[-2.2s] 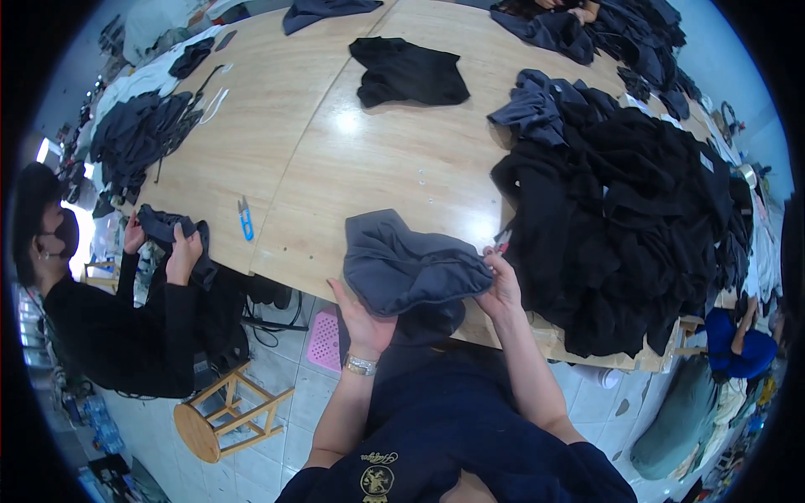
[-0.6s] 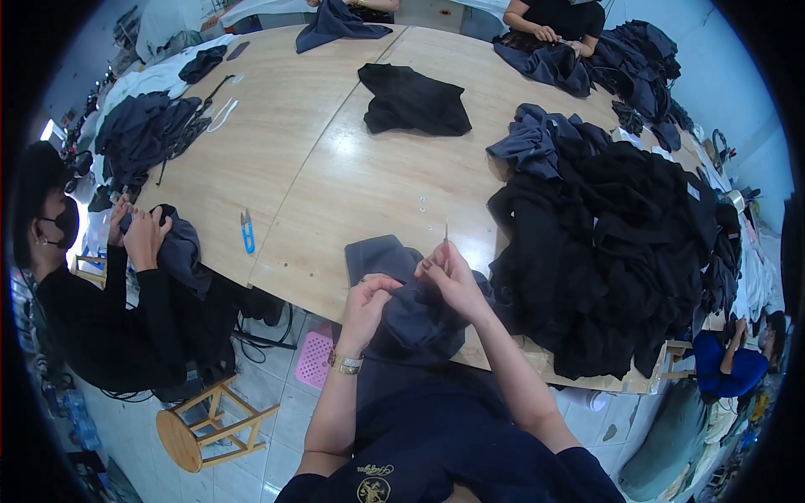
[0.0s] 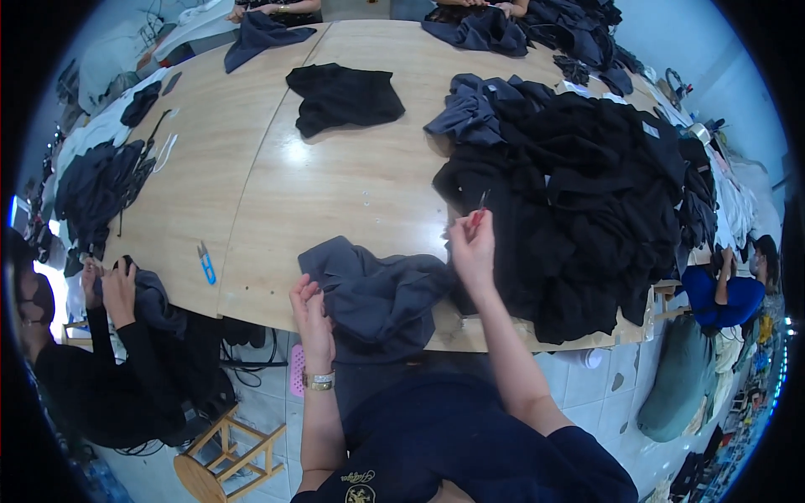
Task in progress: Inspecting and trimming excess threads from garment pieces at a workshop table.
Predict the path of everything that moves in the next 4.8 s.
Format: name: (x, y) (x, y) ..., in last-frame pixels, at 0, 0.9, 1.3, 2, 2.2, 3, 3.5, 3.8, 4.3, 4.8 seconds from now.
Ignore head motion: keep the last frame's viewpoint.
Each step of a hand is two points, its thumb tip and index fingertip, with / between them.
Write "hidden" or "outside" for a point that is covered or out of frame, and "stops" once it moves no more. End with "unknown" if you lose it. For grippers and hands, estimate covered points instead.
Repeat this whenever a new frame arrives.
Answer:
gray shorts: (375, 296) (377, 302) (365, 269) (379, 248) (375, 259) (375, 259) (388, 250) (384, 248) (383, 241) (381, 240)
red thread snips: (478, 215) (439, 258) (486, 179) (492, 293) (512, 255) (504, 258) (471, 253) (461, 279) (431, 284) (418, 301)
left hand: (319, 293)/(316, 281) (343, 302)/(356, 288) (252, 265)/(248, 245) (362, 354)/(353, 328) (602, 488)/(610, 473) (585, 475)/(596, 465) (372, 317)/(386, 324) (372, 297)/(378, 306) (380, 299)/(388, 294) (371, 292)/(382, 290)
right hand: (454, 225)/(462, 224) (424, 295)/(433, 274) (476, 196)/(486, 183) (470, 302)/(485, 295) (486, 255)/(502, 260) (484, 255)/(498, 260) (448, 264)/(460, 264) (438, 286)/(449, 284) (404, 297)/(423, 291) (412, 310)/(432, 307)

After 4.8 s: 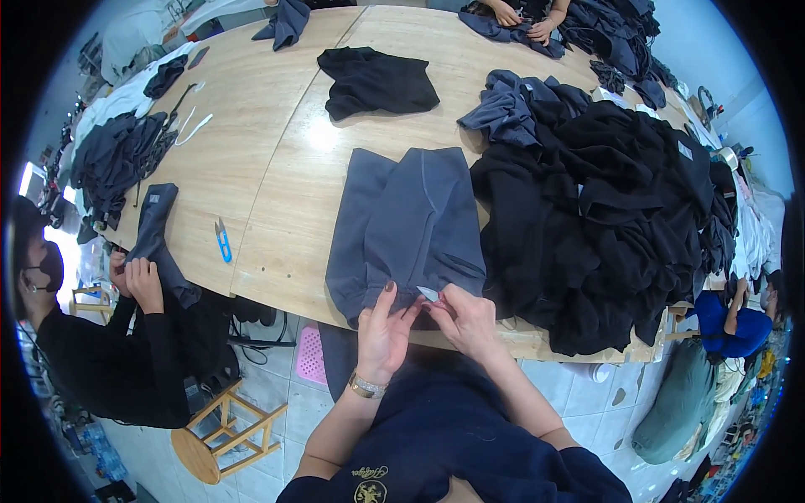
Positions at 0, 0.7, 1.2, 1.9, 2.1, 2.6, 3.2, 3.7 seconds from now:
red thread snips: (435, 299) (425, 298) (467, 269) (471, 269) (439, 273) (431, 282) (426, 284) (438, 276)
left hand: (389, 286)/(400, 286) (391, 289)/(401, 287) (386, 327)/(391, 336) (403, 248)/(399, 240) (400, 266)/(397, 256) (400, 276)/(399, 268) stops
right hand: (429, 307)/(449, 306) (427, 306)/(445, 305) (454, 273)/(467, 282) (452, 274)/(462, 283) (431, 279)/(447, 285) (423, 293)/(443, 291) (419, 293)/(441, 294) (425, 286)/(443, 291)

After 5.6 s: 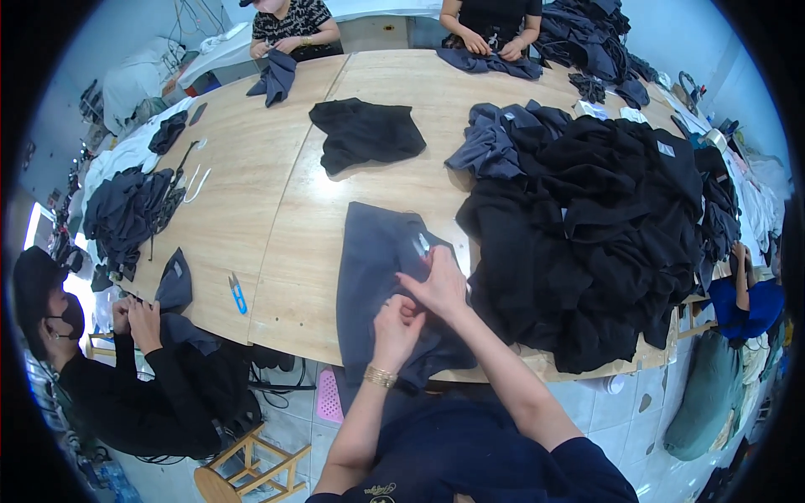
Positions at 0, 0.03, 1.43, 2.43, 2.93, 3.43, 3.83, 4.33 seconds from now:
red thread snips: (425, 251) (420, 254) (463, 335) (458, 360) (432, 327) (434, 326) (428, 329) (430, 321)
left hand: (422, 313)/(411, 310) (425, 313)/(413, 310) (393, 319)/(411, 325) (393, 330)/(404, 322) (391, 329)/(395, 318) (398, 331)/(398, 320) (401, 333)/(402, 325) (396, 340)/(407, 342)
right hand: (403, 275)/(432, 259) (403, 277)/(431, 259) (452, 338)/(459, 328) (432, 369)/(434, 361) (427, 337)/(442, 331) (424, 337)/(440, 331) (422, 340)/(439, 333) (415, 329)/(428, 327)

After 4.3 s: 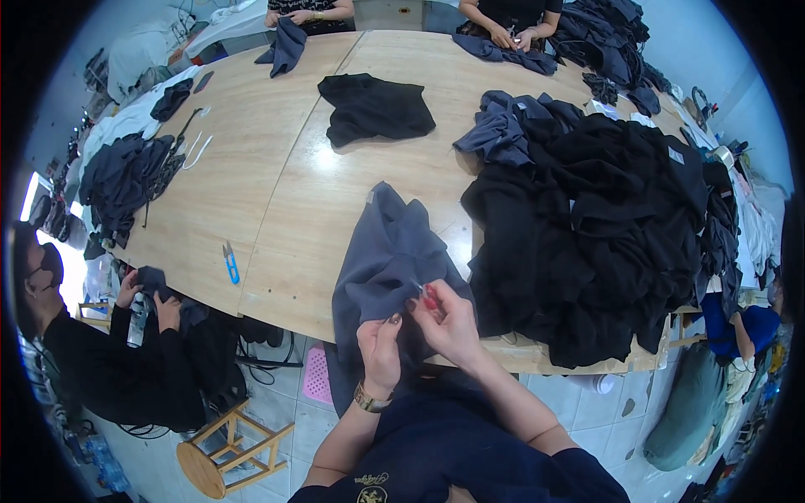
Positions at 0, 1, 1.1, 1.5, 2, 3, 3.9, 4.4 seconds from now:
left hand: (391, 317)/(402, 319) (383, 308)/(395, 299) (383, 308)/(394, 298) (380, 308)/(394, 297) (394, 304)/(391, 291) (404, 309)/(405, 294) (405, 311)/(403, 296) (396, 301)/(392, 290)
right hand: (412, 306)/(425, 305) (414, 316)/(431, 312) (420, 310)/(434, 309) (416, 306)/(418, 284) (424, 299)/(420, 288) (424, 302)/(423, 290) (425, 303)/(428, 290) (427, 309)/(437, 308)

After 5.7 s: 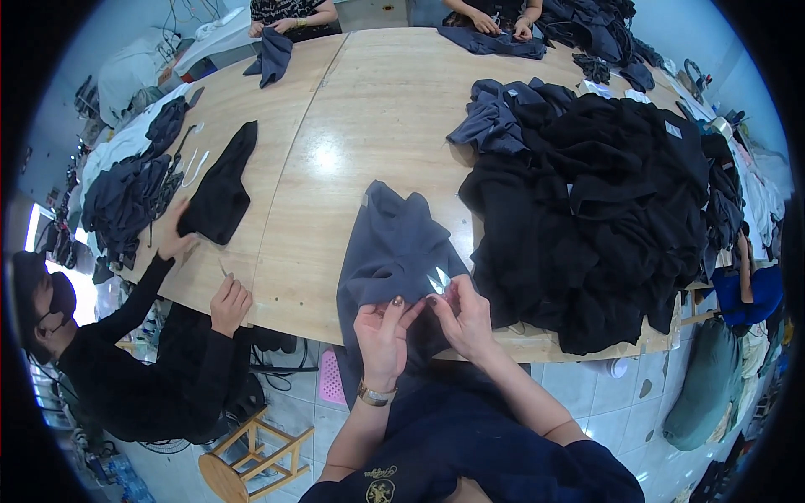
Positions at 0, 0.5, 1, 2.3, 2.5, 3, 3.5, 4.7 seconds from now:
red thread snips: (443, 287) (456, 268) (461, 264) (455, 283) (497, 256) (436, 305) (428, 305) (438, 296)
left hand: (396, 300)/(394, 289) (390, 294)/(403, 288) (386, 292)/(399, 289) (393, 295)/(402, 285) (390, 292)/(397, 284) (379, 286)/(392, 288) (386, 286)/(396, 288) (391, 285)/(392, 276)
right hand: (428, 300)/(443, 294) (426, 297)/(442, 283) (434, 288)/(452, 273) (429, 299)/(445, 285) (456, 272)/(479, 270) (433, 319)/(451, 308) (428, 318)/(442, 301) (434, 306)/(448, 298)

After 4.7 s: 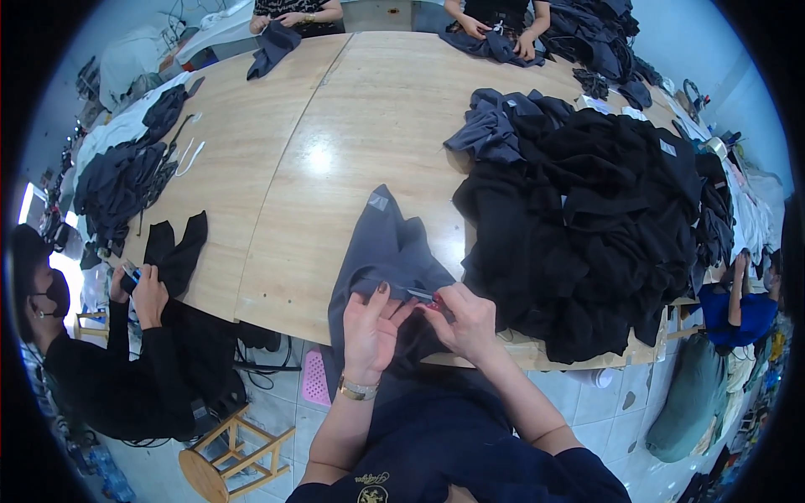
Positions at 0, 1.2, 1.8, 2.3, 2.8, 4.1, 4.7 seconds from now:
red thread snips: (428, 299) (426, 296) (423, 296) (426, 293) (432, 292) (429, 292) (451, 275)
left hand: (382, 286)/(383, 278) (389, 293)/(381, 279) (395, 294)/(382, 279) stops
right hand: (423, 309)/(438, 301) (425, 307)/(440, 300) (423, 306)/(439, 301) (423, 302)/(438, 299) (425, 300)/(439, 292) (424, 303)/(441, 298) (425, 295)/(441, 284)

